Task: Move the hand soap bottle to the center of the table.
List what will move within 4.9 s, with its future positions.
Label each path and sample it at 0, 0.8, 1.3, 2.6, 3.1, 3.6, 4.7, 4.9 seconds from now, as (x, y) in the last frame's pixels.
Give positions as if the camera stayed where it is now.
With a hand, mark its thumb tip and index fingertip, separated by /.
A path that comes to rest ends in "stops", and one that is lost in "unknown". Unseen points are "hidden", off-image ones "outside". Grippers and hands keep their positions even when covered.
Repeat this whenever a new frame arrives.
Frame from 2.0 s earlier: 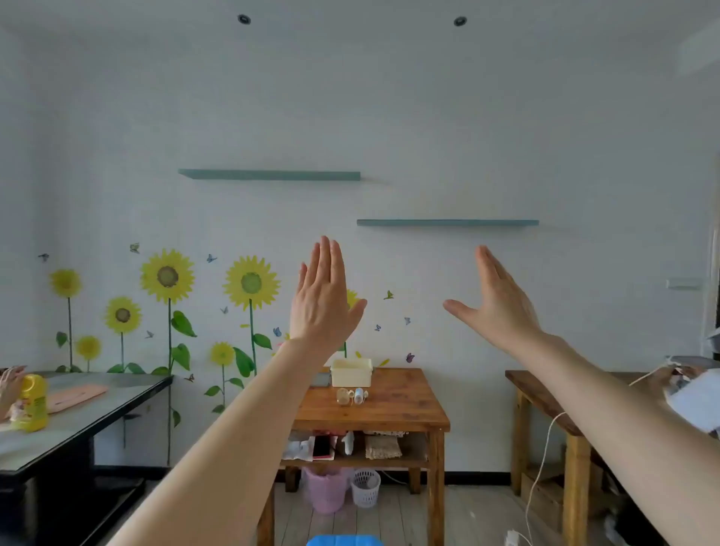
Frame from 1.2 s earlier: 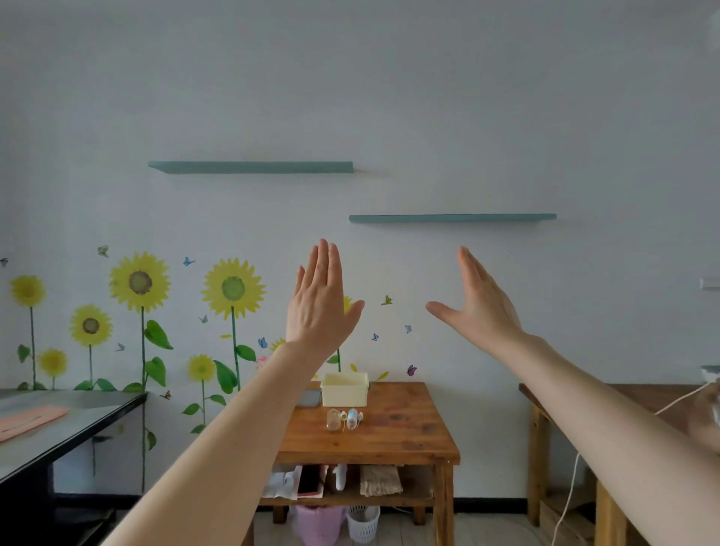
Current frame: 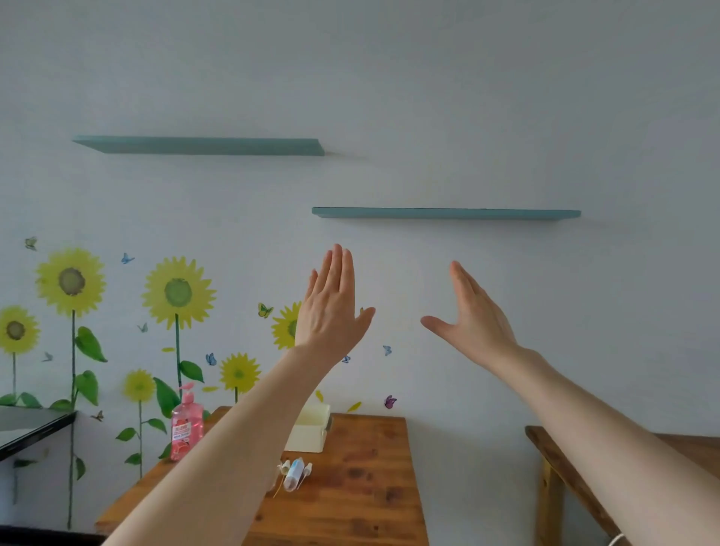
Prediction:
left hand: (372, 297)/(340, 240) (366, 286)/(346, 253) (365, 293)/(347, 264) (365, 289)/(351, 265) (338, 290)/(326, 269) (324, 300)/(313, 282) (307, 314)/(297, 299) (298, 331)/(289, 319)
right hand: (422, 312)/(454, 255) (406, 296)/(426, 262) (396, 299)/(411, 269) (384, 293)/(396, 270) (351, 295)/(364, 275) (328, 304)/(340, 284) (303, 318)/(317, 302) (295, 333)/(309, 319)

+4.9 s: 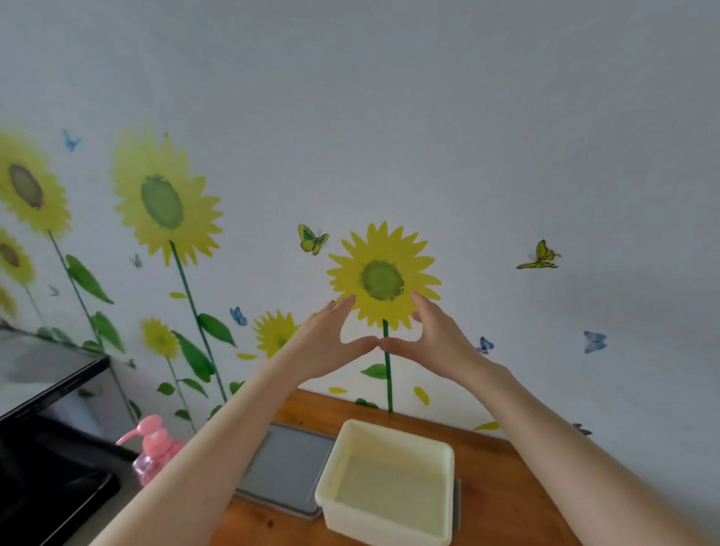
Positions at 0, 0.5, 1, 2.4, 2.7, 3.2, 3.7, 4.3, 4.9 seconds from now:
pink pump soap bottle: (160, 462) (160, 462) (160, 462) (162, 482) (170, 476) (251, 448) (349, 469) (479, 533) outside
left hand: (380, 334)/(355, 286) (305, 399)/(295, 351) (229, 435)/(239, 383) (147, 501)/(172, 455) (158, 494)/(183, 444) (240, 462)/(255, 417) (341, 485)/(347, 427) outside/(480, 490) outside/(516, 545)
right hand: (373, 338)/(409, 284) (298, 400)/(336, 346) (223, 443)/(277, 391) (138, 489)/(189, 440) (153, 484)/(187, 441) (242, 453)/(280, 400) (352, 477)/(370, 412) outside/(508, 476) outside

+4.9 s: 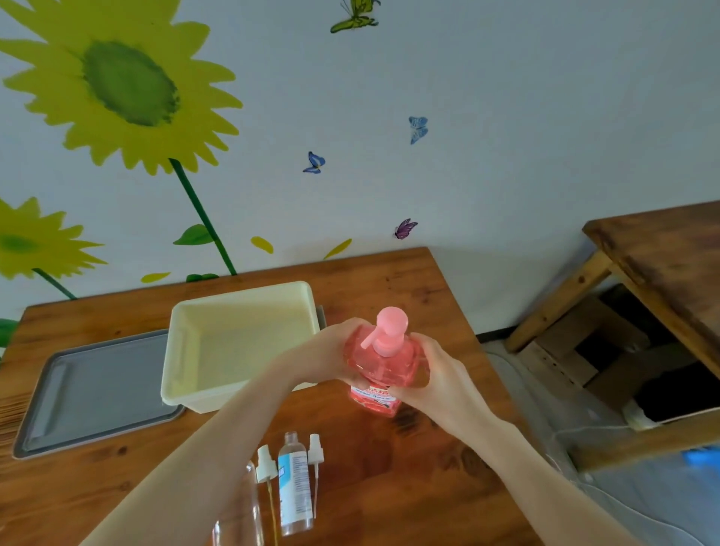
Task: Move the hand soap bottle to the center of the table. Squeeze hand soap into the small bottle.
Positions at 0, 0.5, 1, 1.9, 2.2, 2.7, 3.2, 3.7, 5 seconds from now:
small clear unlabeled bottle: (241, 513) (241, 513) (241, 513) (241, 513) (241, 513) (241, 513) (241, 513) (235, 503) (349, 358)
left hand: (369, 387)/(380, 334) (360, 387)/(374, 338) (359, 387)/(377, 337) (290, 298)/(295, 281) (234, 335)/(246, 331) (224, 450)/(230, 418) (221, 520)/(210, 539) (234, 495)/(219, 524) (377, 377)/(336, 313)
right hand: (381, 382)/(401, 329) (371, 384)/(393, 333) (372, 388)/(393, 335) (297, 281)/(284, 273) (224, 355)/(231, 349) (215, 489)/(208, 471) (244, 525)/(229, 507) (247, 519)/(238, 487) (331, 286)/(332, 289)

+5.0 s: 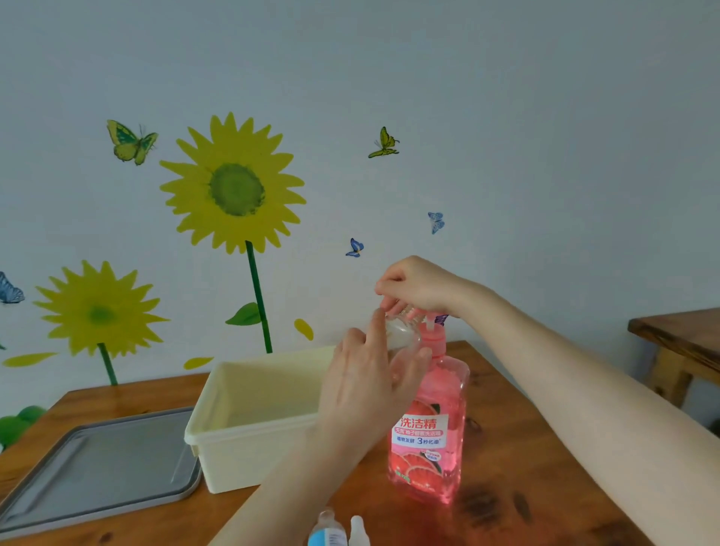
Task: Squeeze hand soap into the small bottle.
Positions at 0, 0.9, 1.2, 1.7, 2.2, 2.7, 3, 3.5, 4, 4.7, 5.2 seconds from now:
small clear unlabeled bottle: (398, 347) (413, 364) (405, 342) (407, 345) (404, 361) (404, 364) (404, 362) (403, 365) (399, 353) stops
left hand: (431, 341)/(384, 288) (437, 358)/(404, 324) (430, 327)/(400, 286) (423, 331)/(401, 289) (428, 349)/(401, 304) (426, 355)/(398, 312) (427, 350)/(401, 308) (420, 356)/(400, 310) (420, 347)/(395, 304) (424, 356)/(403, 309) (417, 348)/(398, 298)
right hand: (376, 286)/(376, 299) (365, 270)/(354, 296) (366, 248)/(353, 277) (366, 266)/(357, 286) (365, 266)/(361, 291) (359, 269)/(361, 295) (366, 261)/(365, 287) (358, 264)/(358, 294) (356, 253)/(354, 284) (367, 261)/(363, 282) (368, 254)/(366, 281)

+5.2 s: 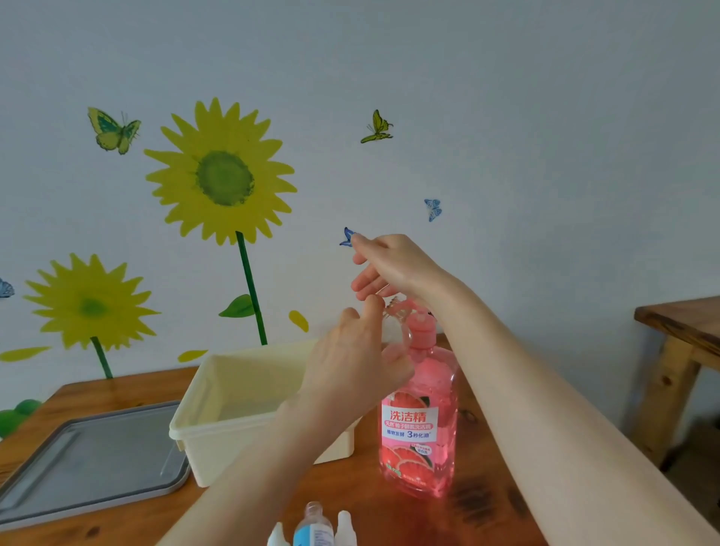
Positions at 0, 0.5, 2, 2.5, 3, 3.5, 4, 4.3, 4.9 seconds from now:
left hand: (406, 340)/(386, 288) (406, 351)/(385, 306) (405, 345)/(386, 295) (402, 335)/(386, 284) (406, 353)/(386, 298) (402, 341)/(387, 284) (406, 346)/(390, 291) stops
right hand: (354, 242)/(355, 271) (351, 254)/(361, 280) (341, 259)/(350, 272) (343, 258)/(353, 273) (340, 272)/(350, 288) (336, 260)/(348, 279) (342, 259)/(354, 278) (335, 260)/(345, 274) (330, 272)/(346, 287)

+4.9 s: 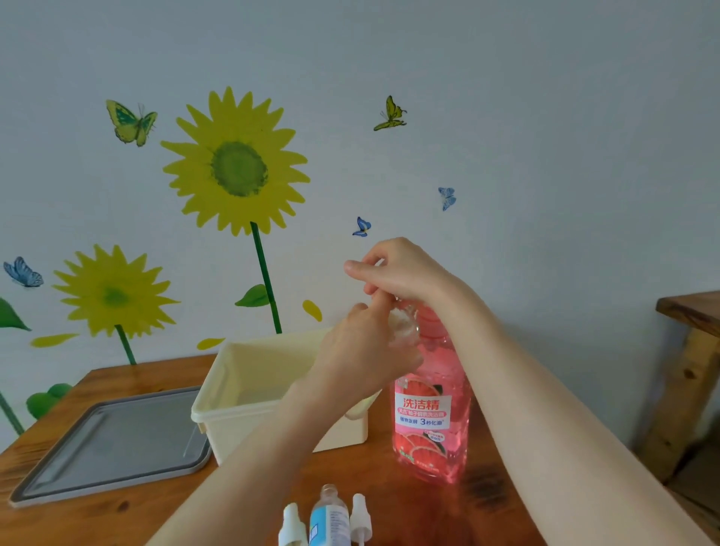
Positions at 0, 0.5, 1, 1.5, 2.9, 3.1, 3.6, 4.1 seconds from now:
right hand: (344, 260)/(360, 275) (347, 246)/(355, 260) (348, 256)/(356, 272) (345, 246)/(351, 260) (344, 243)/(352, 259) (350, 239)/(359, 258) (345, 250)/(358, 276) (353, 232)/(358, 254)

